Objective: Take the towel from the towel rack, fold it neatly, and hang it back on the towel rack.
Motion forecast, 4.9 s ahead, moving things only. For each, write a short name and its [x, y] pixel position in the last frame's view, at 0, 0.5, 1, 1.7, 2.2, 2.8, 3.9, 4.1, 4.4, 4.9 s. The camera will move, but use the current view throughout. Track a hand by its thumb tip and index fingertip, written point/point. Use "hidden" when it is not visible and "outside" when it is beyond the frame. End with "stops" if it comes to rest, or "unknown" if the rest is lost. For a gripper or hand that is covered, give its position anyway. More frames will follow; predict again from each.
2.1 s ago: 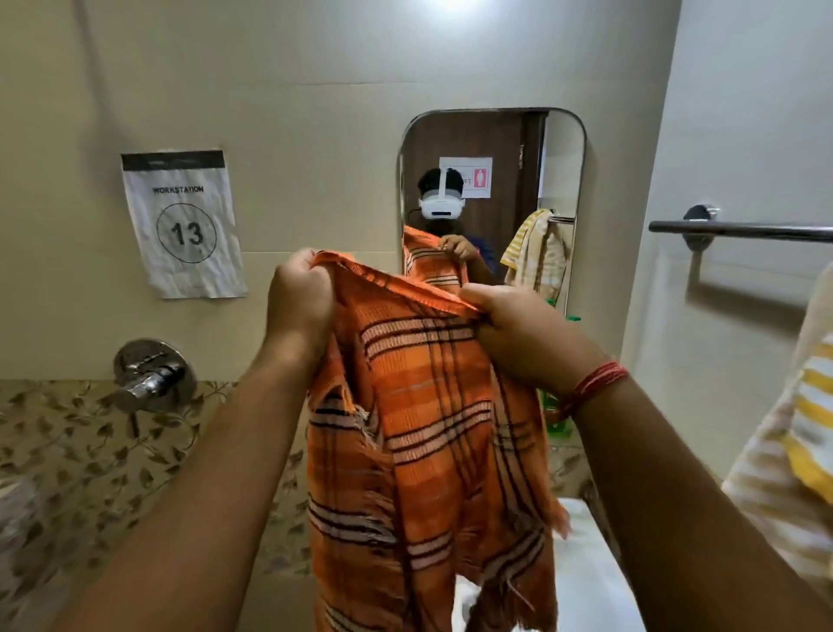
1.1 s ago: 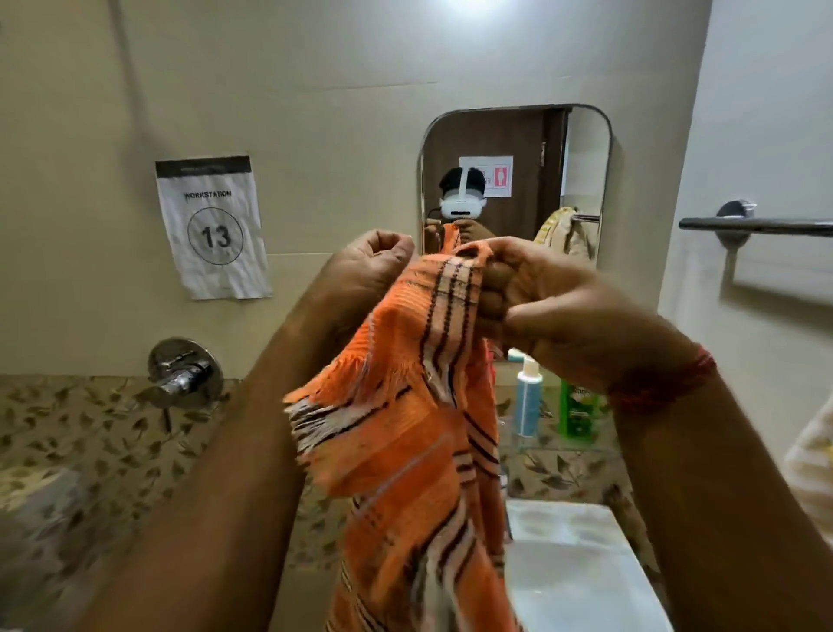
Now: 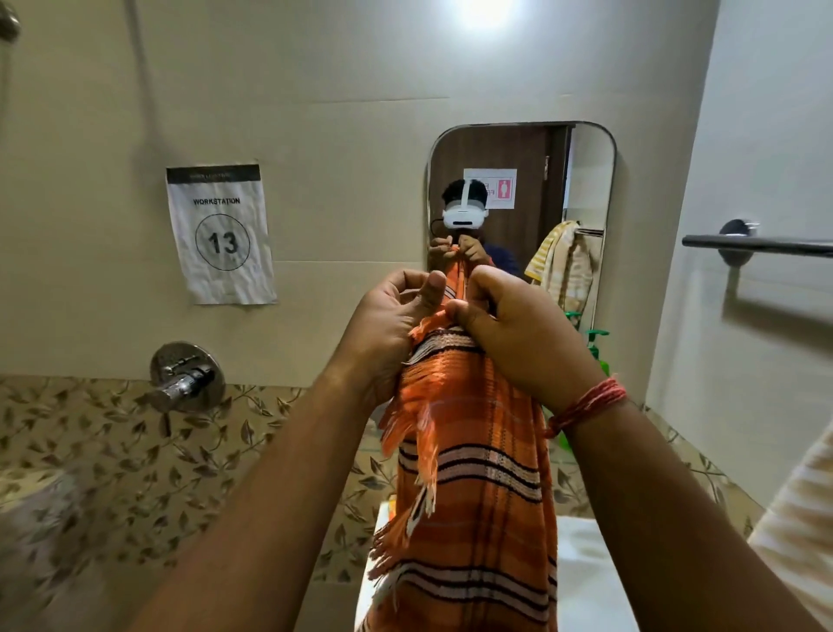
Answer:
orange plaid towel: [471, 489] [476, 490] [476, 493] [460, 495] [422, 470] [403, 480] [399, 482] [401, 483] [411, 483] [424, 492]
left hand: [445, 278]/[442, 283] [426, 292]/[440, 299] [435, 300]/[453, 301] [445, 296]/[474, 304] [395, 246]/[419, 268] [417, 246]/[429, 264] [290, 232]/[312, 237] [297, 230]/[319, 246] [313, 239]/[336, 242] [336, 248]/[341, 255]
right hand: [449, 302]/[469, 315] [452, 319]/[437, 295] [462, 300]/[465, 300] [453, 300]/[462, 305] [443, 344]/[439, 357] [415, 344]/[402, 345] [481, 395]/[477, 412] [492, 388]/[484, 402] [504, 395]/[488, 398] [517, 392]/[500, 405]

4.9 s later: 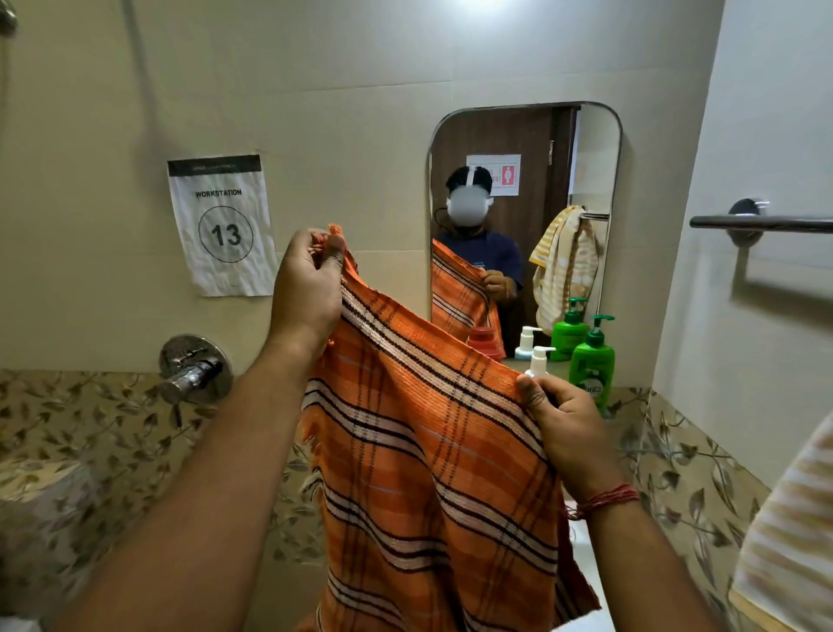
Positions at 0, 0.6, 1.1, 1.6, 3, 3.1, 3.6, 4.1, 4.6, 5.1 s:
orange plaid towel: [429, 476] [448, 484] [390, 506] [443, 542] [390, 486] [399, 480] [464, 505] [459, 499] [440, 505] [470, 521]
left hand: [338, 236]/[343, 243] [386, 316]/[388, 316] [280, 204]/[293, 191] [472, 405]/[486, 352] [296, 288]/[305, 287] [296, 287]/[306, 282] [369, 320]/[366, 314] [436, 268]/[443, 290] [477, 273]/[480, 287] [454, 338]/[457, 328]
right hand: [521, 377]/[505, 390] [556, 352]/[538, 364] [472, 458]/[460, 472] [446, 388]/[431, 385] [532, 459]/[516, 464] [552, 441]/[534, 451] [636, 374]/[632, 366] [487, 374]/[472, 337] [447, 342]/[453, 347] [467, 344]/[477, 358]

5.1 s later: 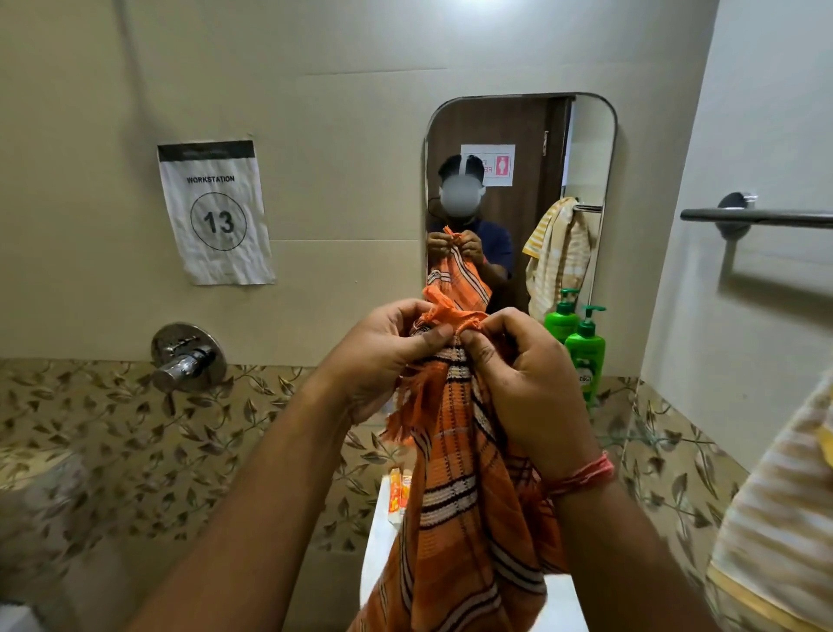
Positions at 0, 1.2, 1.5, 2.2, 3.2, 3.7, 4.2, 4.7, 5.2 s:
orange plaid towel: [466, 502] [486, 530] [484, 523] [489, 527] [480, 520] [472, 516] [421, 482] [411, 475] [435, 468]
left hand: [452, 326]/[455, 317] [499, 364]/[489, 345] [450, 352]/[463, 339] [476, 374]/[481, 351] [469, 354]/[474, 345] [456, 348]/[463, 338] [405, 298]/[411, 284] [354, 284]/[351, 268] [330, 305]/[326, 274]
right hand: [464, 332]/[474, 346] [489, 333]/[505, 366] [476, 367]/[478, 375] [478, 353]/[483, 365] [466, 348]/[474, 346] [463, 349]/[472, 341] [433, 462]/[440, 474] [484, 491]/[488, 501] [520, 437]/[530, 446]

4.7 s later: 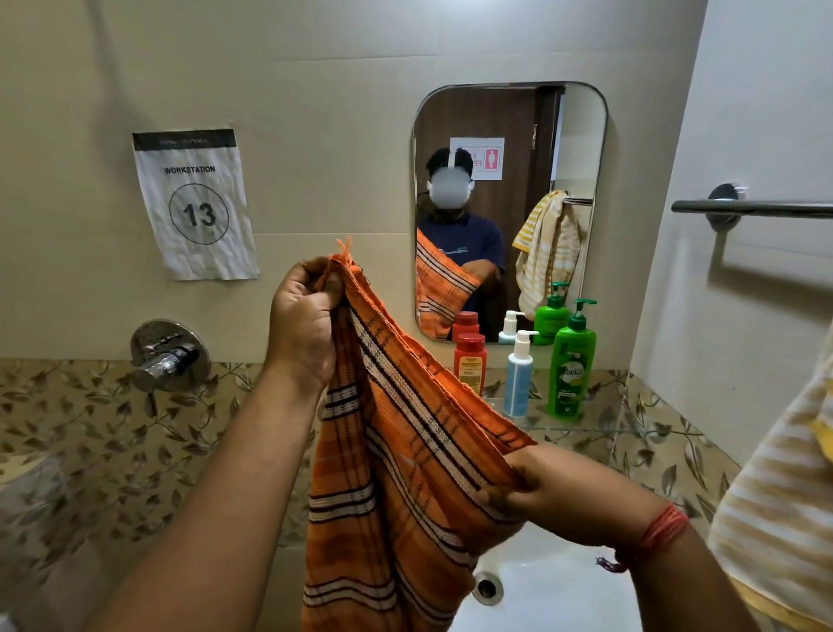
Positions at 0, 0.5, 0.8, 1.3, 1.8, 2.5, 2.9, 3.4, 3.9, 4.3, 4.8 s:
orange plaid towel: [401, 476] [426, 468] [446, 468] [484, 474] [477, 500] [491, 496] [478, 502] [473, 489] [499, 479] [502, 479] [476, 459]
left hand: [340, 277]/[337, 261] [315, 300]/[311, 267] [305, 304]/[301, 271] [324, 307]/[323, 284] [301, 288]/[299, 259] [288, 292]/[268, 279] [323, 320]/[325, 294] [416, 329]/[446, 323] [472, 304]/[497, 302] [486, 329]/[493, 314] [442, 302]/[458, 292]
right hand: [476, 490]/[480, 500] [513, 434]/[524, 443] [566, 382]/[589, 389] [615, 305]/[617, 291] [670, 297]/[671, 255] [723, 312]/[757, 291] [632, 352]/[637, 341] [560, 379]/[531, 388] [494, 292]/[495, 303] [479, 306]/[488, 302] [529, 362]/[539, 360]

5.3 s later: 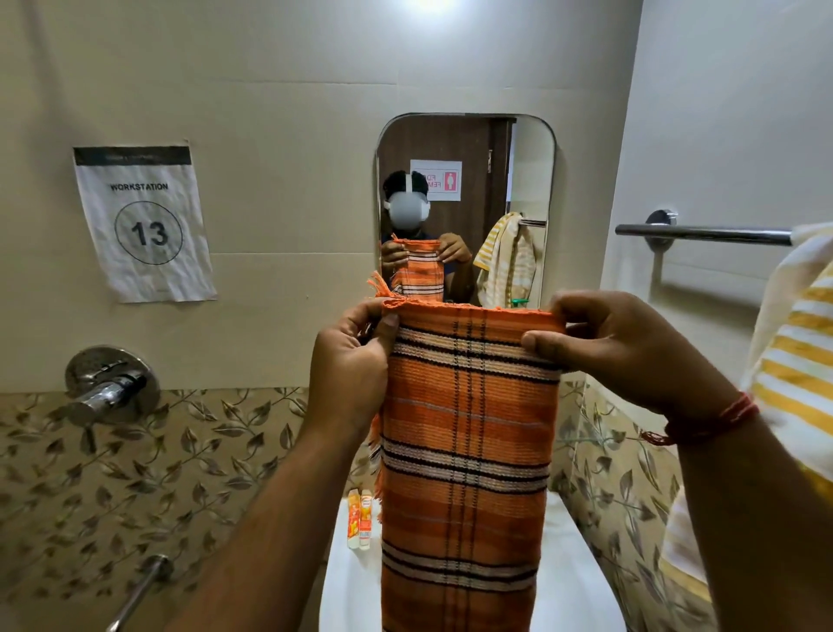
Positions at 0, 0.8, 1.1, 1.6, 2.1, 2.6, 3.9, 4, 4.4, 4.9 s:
orange plaid towel: [465, 476] [508, 435] [486, 485] [513, 549] [474, 571] [456, 550] [445, 479] [441, 470] [439, 465] [463, 461]
left hand: [391, 312]/[405, 305] [462, 331]/[467, 323] [446, 339]/[470, 347] [478, 438]/[459, 384] [424, 416]/[456, 420] [440, 430]/[413, 376] [402, 347]/[386, 328] [408, 346]/[396, 326] [412, 328]/[408, 307] [403, 331]/[411, 318]
right hand: [537, 343]/[539, 344] [569, 350]/[518, 343] [537, 396]/[525, 370] [541, 381]/[507, 385] [528, 423]/[503, 408] [513, 449]/[538, 398] [535, 360]/[550, 325] [526, 367]/[541, 320] [533, 362]/[514, 320] [522, 340]/[520, 323]

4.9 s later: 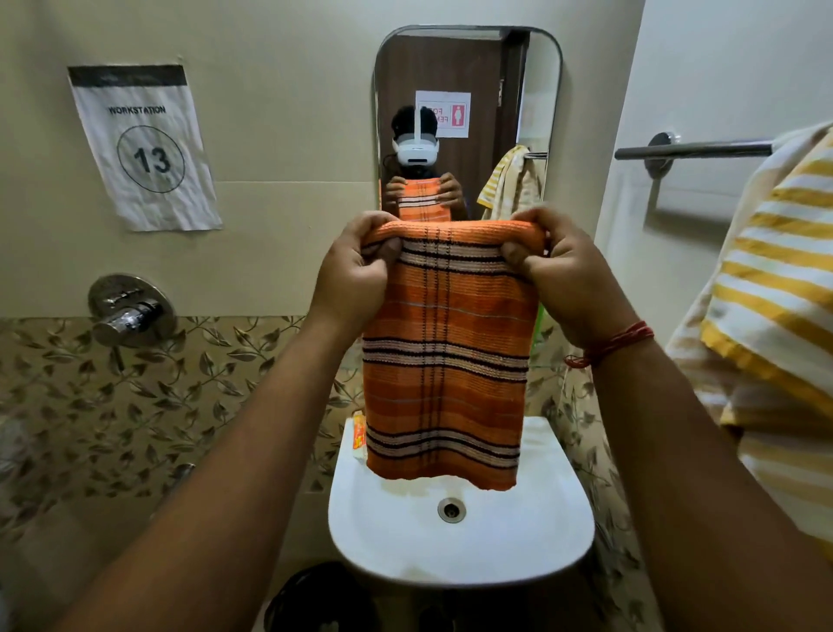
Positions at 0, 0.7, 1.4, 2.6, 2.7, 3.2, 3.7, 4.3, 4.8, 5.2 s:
orange plaid towel: [446, 354] [446, 351] [584, 226] [662, 199] [661, 202] [666, 204] [666, 211] [642, 200] [645, 188] [606, 175]
left hand: [395, 240]/[402, 226] [413, 279]/[420, 281] [563, 158]/[555, 141] [679, 108]/[682, 135] [675, 115]/[678, 149] [668, 121]/[675, 150] [657, 171]/[669, 139] [652, 153]/[682, 116] [654, 173]/[661, 123] [739, 215]/[754, 138]
right hand: [503, 246]/[502, 230] [483, 255]/[495, 240] [644, 117]/[675, 85] [724, 116]/[728, 121] [712, 127]/[724, 139] [677, 127]/[699, 147] [650, 136]/[678, 158] [668, 183]/[720, 136] [651, 161]/[704, 97] [787, 219]/outside

